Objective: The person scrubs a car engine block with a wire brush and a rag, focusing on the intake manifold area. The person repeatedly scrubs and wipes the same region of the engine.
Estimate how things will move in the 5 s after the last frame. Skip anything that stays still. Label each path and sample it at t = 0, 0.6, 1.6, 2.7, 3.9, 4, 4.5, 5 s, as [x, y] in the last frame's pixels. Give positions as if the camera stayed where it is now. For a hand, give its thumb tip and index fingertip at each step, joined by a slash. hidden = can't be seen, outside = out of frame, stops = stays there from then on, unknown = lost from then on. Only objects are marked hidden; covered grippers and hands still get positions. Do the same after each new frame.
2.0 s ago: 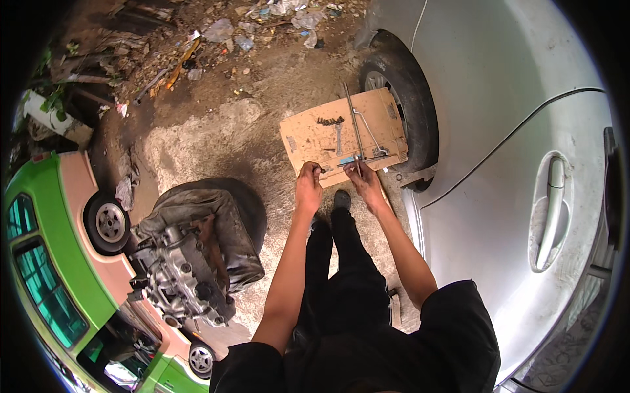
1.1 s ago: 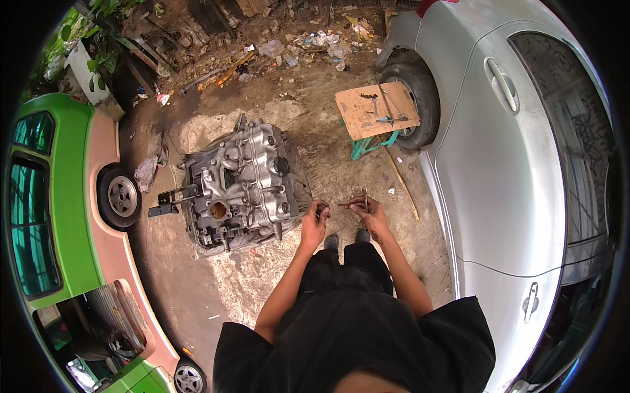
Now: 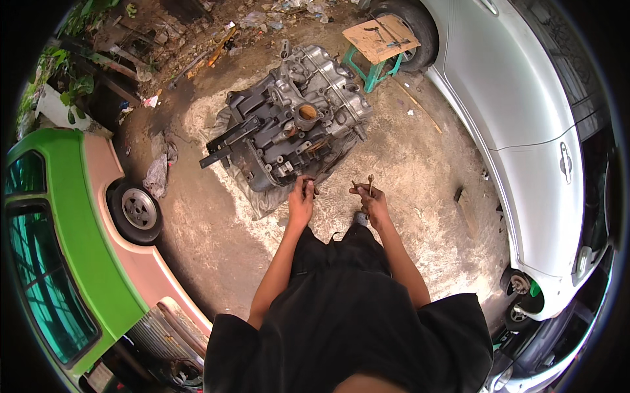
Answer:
small metal T-handle wrench: [368, 186] [343, 201] [332, 194] [322, 173] stops
left hand: [311, 181]/[311, 180] [284, 160]/[286, 157] [300, 159]/[312, 142] [298, 161]/[312, 141] [299, 164]/[313, 144] [300, 164]/[313, 144] [300, 163]/[313, 143] [273, 147]/[268, 131]
right hand: [359, 188]/[356, 187] [332, 198]/[333, 196] [323, 188]/[324, 186] [314, 171]/[319, 171] [317, 172]/[313, 175] [314, 172]/[313, 174] [312, 169]/[313, 171] [317, 172]/[320, 174]

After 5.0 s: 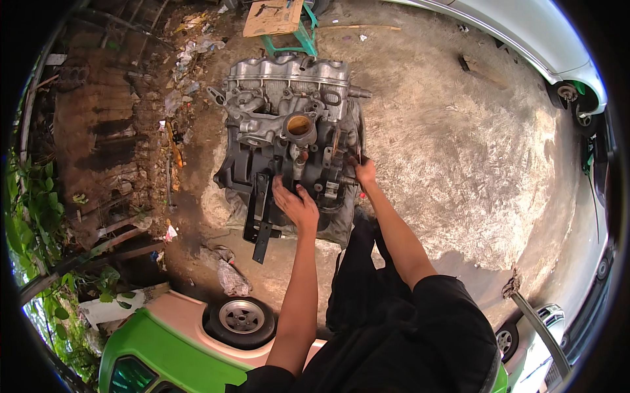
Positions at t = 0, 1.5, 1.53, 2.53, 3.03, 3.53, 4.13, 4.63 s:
small metal T-handle wrench: [358, 157] [362, 154] [362, 154] [360, 148] [364, 154] [378, 144] [378, 153] [364, 159]
left hand: [299, 183]/[280, 174] [307, 174]/[291, 169] [308, 174]/[291, 169] [306, 175]/[291, 170] [307, 175]/[289, 171] [306, 174]/[289, 169] [323, 184]/[323, 162] [324, 186]/[321, 165]
right hand: [352, 159]/[355, 159] [359, 155]/[362, 152] [358, 155]/[362, 152] [355, 148]/[360, 147] [356, 145]/[355, 153] [374, 141]/[374, 144] [374, 150]/[373, 153] [362, 160]/[365, 158]

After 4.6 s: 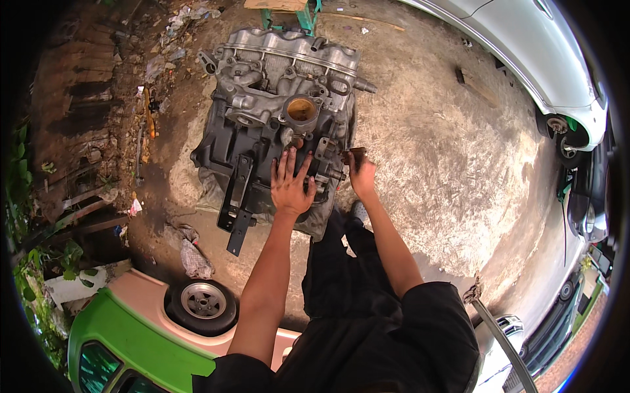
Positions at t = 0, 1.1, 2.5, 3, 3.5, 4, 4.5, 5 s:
small metal T-handle wrench: [352, 153] [344, 155] [349, 150] [346, 148] [348, 145] [348, 141] [357, 138] [354, 149]
right hand: [350, 154]/[353, 153] [346, 167]/[342, 149] [345, 155]/[347, 149] [345, 157]/[345, 140] [344, 156]/[345, 136] [345, 148]/[345, 138] [353, 139]/[353, 138] [350, 152]/[350, 150]

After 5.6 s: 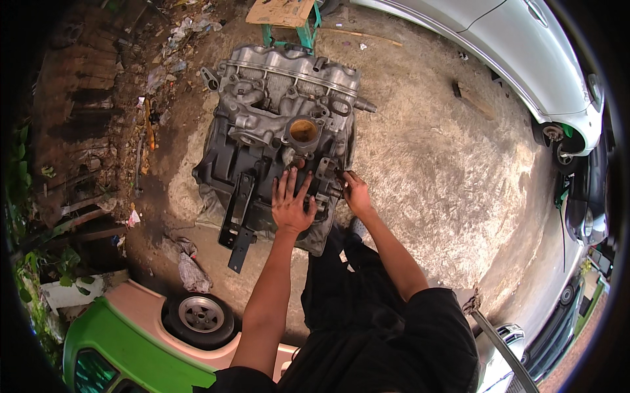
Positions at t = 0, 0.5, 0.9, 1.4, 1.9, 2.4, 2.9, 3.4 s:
small metal T-handle wrench: [345, 176] [346, 169] [348, 167] [345, 168] [345, 171] [348, 164] [368, 159] [349, 174]
right hand: [343, 184]/[342, 172] [343, 175]/[340, 164] [346, 175]/[341, 163] [345, 174]/[342, 166] [345, 177]/[341, 168] [349, 161]/[347, 160] [366, 155]/[367, 156] [346, 177]/[348, 173]

